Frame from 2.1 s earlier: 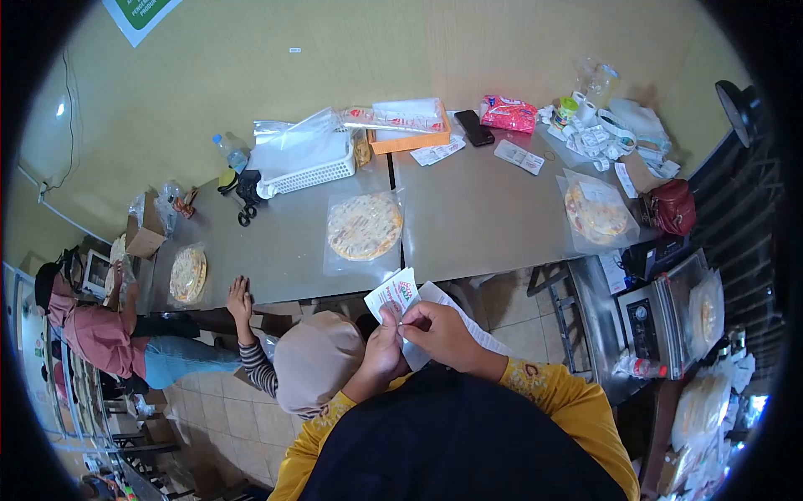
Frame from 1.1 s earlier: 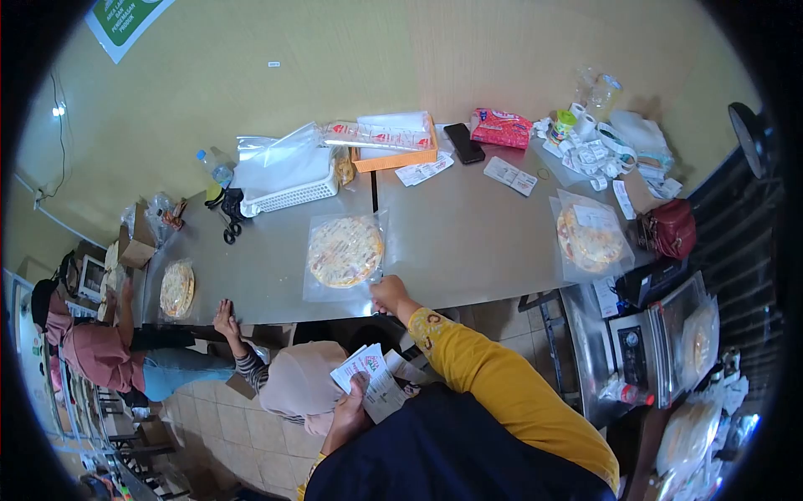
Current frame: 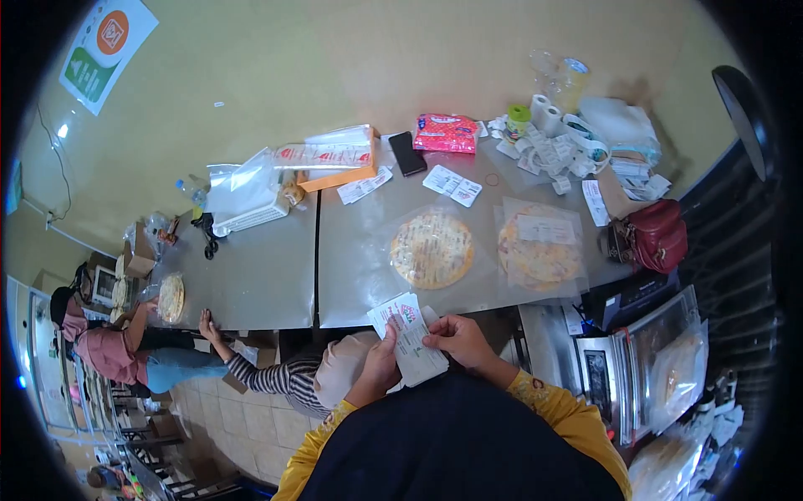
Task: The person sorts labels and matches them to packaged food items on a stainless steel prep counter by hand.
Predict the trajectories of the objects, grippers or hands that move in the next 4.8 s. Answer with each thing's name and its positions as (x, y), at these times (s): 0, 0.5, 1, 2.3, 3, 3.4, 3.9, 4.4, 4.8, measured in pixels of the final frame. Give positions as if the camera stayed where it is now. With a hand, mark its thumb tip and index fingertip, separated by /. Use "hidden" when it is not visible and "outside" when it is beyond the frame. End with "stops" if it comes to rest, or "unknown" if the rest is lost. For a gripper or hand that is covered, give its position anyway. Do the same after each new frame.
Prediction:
stack of printed pizza labels: (405, 336) (404, 358) (407, 374) (391, 363) (405, 361) (422, 360) (421, 345) (465, 307) (460, 318)
plastic-bagged pizza: (432, 249) (432, 249) (432, 249) (432, 247) (490, 242) (547, 248) stops
white printed pizza label: (412, 333) (437, 342) (465, 302) (431, 250) (477, 245) (559, 247) stops
left hand: (389, 324)/(414, 319) (407, 358)/(418, 345) (405, 371)/(420, 358) (390, 364)/(403, 354) (405, 361)/(418, 350) (424, 360)/(432, 344) (420, 347)/(435, 334) (463, 301)/(473, 296) (459, 315)/(466, 305)
right hand: (427, 340)/(429, 331) (450, 346)/(452, 341) (472, 313)/(475, 313) (435, 273)/(432, 271) (508, 214)/(499, 209) (576, 252)/(566, 247) (612, 243)/(613, 239) (586, 186)/(584, 187) (596, 178)/(594, 181)

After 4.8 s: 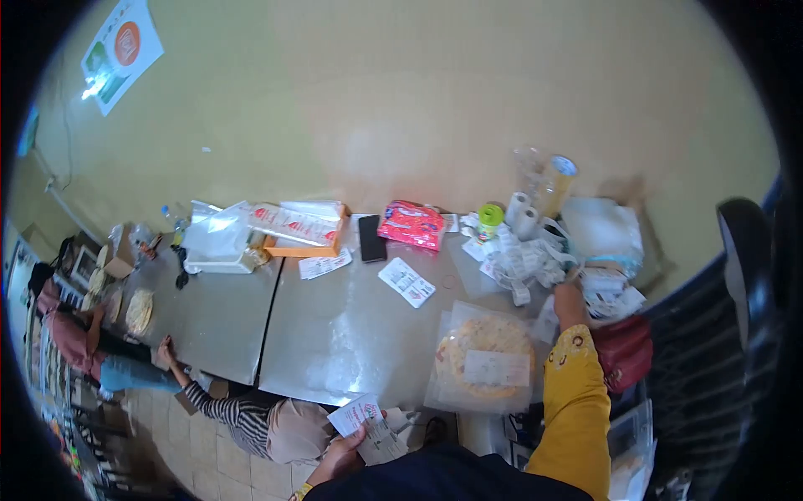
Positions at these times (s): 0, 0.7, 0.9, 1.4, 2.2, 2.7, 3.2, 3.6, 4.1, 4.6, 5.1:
stack of printed pizza labels: (365, 427) (293, 483) outside outside outside (288, 498) (248, 492) (243, 496) (238, 482) (231, 478) (240, 460)
white printed pizza label: (547, 319) (344, 497) outside outside outside outside outside outside (245, 487) (240, 483) (252, 466)
left hand: (361, 426)/(376, 414) (287, 480)/(315, 474) outside outside/(303, 499) (296, 500)/(318, 493) (282, 496)/(302, 490) (228, 484)/(256, 479) (222, 492)/(256, 489) (226, 488)/(258, 482) (217, 481)/(243, 472) (221, 458)/(246, 450)
right hand: (560, 291)/(559, 293) (360, 491)/(358, 480) outside/(293, 498) outside outside outside outside outside outside/(249, 498) (244, 500)/(253, 488) (256, 470)/(259, 463)

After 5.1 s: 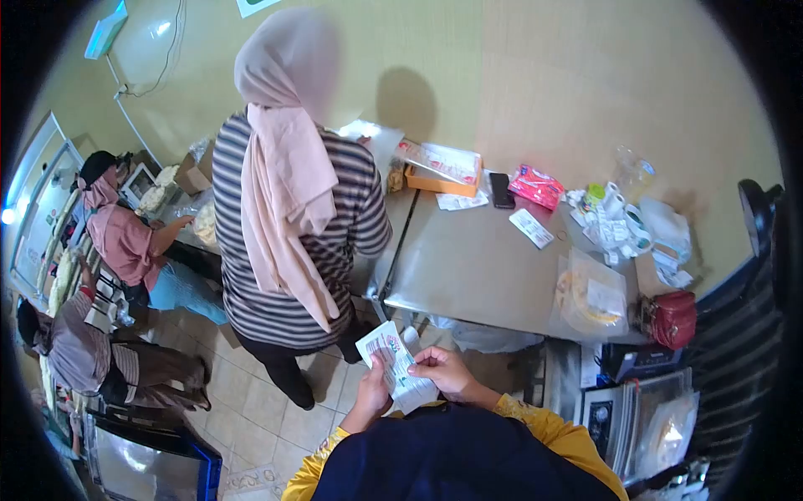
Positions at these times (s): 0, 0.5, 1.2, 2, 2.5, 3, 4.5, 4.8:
stack of printed pizza labels: (390, 358) (386, 298) (364, 281) (300, 269) (300, 270) (345, 268) (326, 275) (314, 281)
white printed pizza label: (400, 368) (397, 306) (378, 287) (322, 278) (329, 279) (373, 276) (348, 277) (331, 281)
left hand: (370, 354)/(396, 349) (372, 293)/(386, 289) (351, 273)/(372, 270) (299, 267)/(322, 266) (287, 262)/(322, 263) (357, 275)/(368, 266) (339, 279)/(346, 271) (322, 284)/(331, 278)
right hand: (411, 370)/(413, 363) (404, 304)/(403, 299) (386, 283)/(385, 278) (336, 278)/(340, 276) (342, 284)/(347, 282) (388, 280)/(394, 277) (361, 284)/(365, 280) (344, 286)/(347, 282)

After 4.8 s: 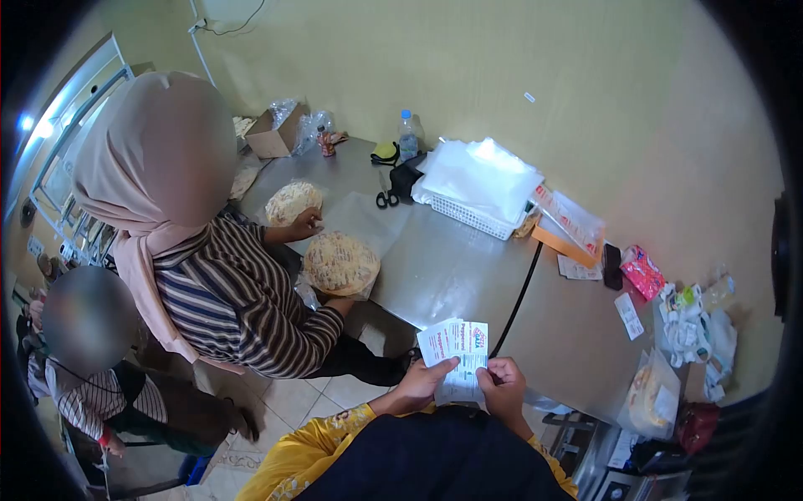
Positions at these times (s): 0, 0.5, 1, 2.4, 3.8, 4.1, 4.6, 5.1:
stack of printed pizza labels: (442, 352) (488, 344) (542, 337) (479, 358) hidden hidden (459, 386) (436, 379)
plastic-bagged pizza: (341, 263) (341, 263) (341, 263) (341, 263) (341, 263) (341, 263) (341, 263) (509, 291)
white printed pizza label: (465, 359) (513, 348) (569, 346) (485, 366) hidden hidden hidden hidden
left hand: (455, 362)/(462, 353) (503, 352)/(509, 343) (558, 349)/(557, 337) (487, 356)/(502, 351) (471, 384)/(467, 383) (465, 393)/(459, 393) (462, 395)/(455, 397) (442, 386)/(437, 391)
right hand: (481, 371)/(486, 368) (527, 358)/(533, 357) (581, 351)/(583, 350) (499, 375)/(500, 367) (591, 391)/(592, 393) (594, 394)/(595, 396) (543, 379)/(538, 379) (500, 334)/(496, 341)

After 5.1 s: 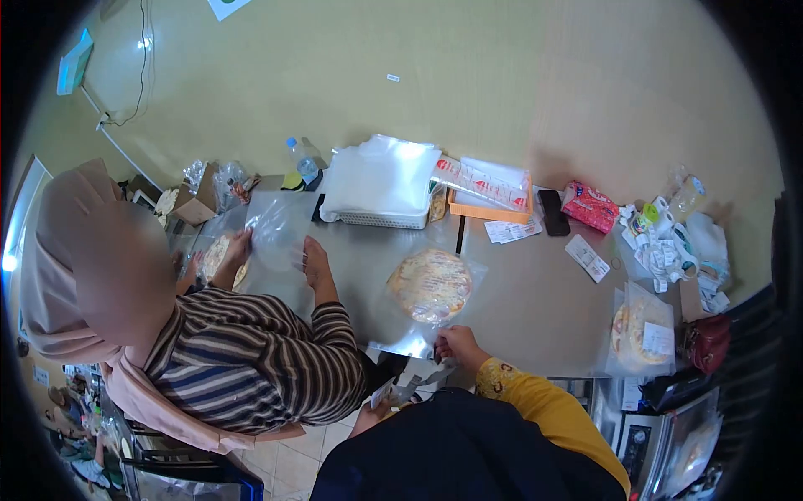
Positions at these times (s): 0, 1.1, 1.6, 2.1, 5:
stack of printed pizza labels: (383, 393) (380, 372) (384, 378) (412, 368) hidden
plastic-bagged pizza: (432, 286) (587, 320) stops
white printed pizza label: hidden (392, 374) (402, 382) (442, 368) (591, 315)
left hand: (387, 400)/(390, 402) (381, 369)/(401, 364) (387, 381)/(402, 375) (418, 369)/(431, 364) unknown
right hand: (439, 329)/(438, 336) (400, 380)/(405, 372) (410, 387)/(414, 384) (455, 372)/(457, 371) (593, 344)/(596, 338)

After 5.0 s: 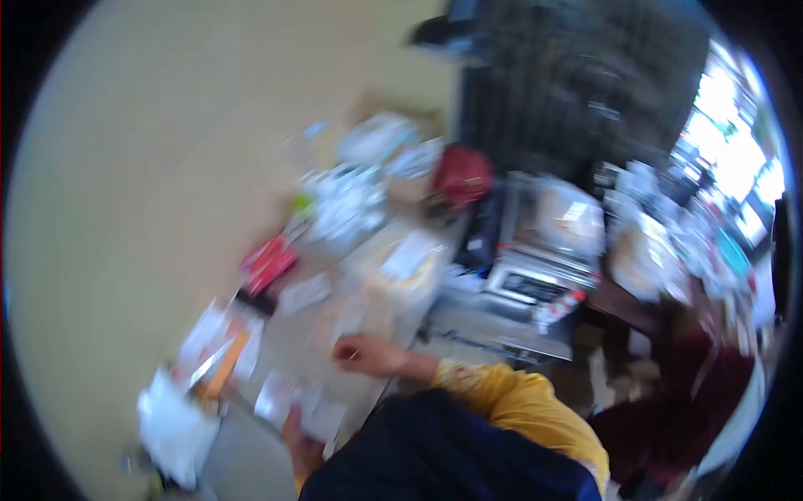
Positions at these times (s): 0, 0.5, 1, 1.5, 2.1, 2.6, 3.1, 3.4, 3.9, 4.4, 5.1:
stack of printed pizza labels: hidden (284, 426) (282, 488) outside outside outside outside outside outside outside hidden
right hand: (341, 365)/(340, 357) (308, 407)/(305, 396) (297, 462)/(281, 467) outside outside outside (308, 500)/(305, 494) outside/(313, 498) outside (345, 464)/(341, 451) unknown

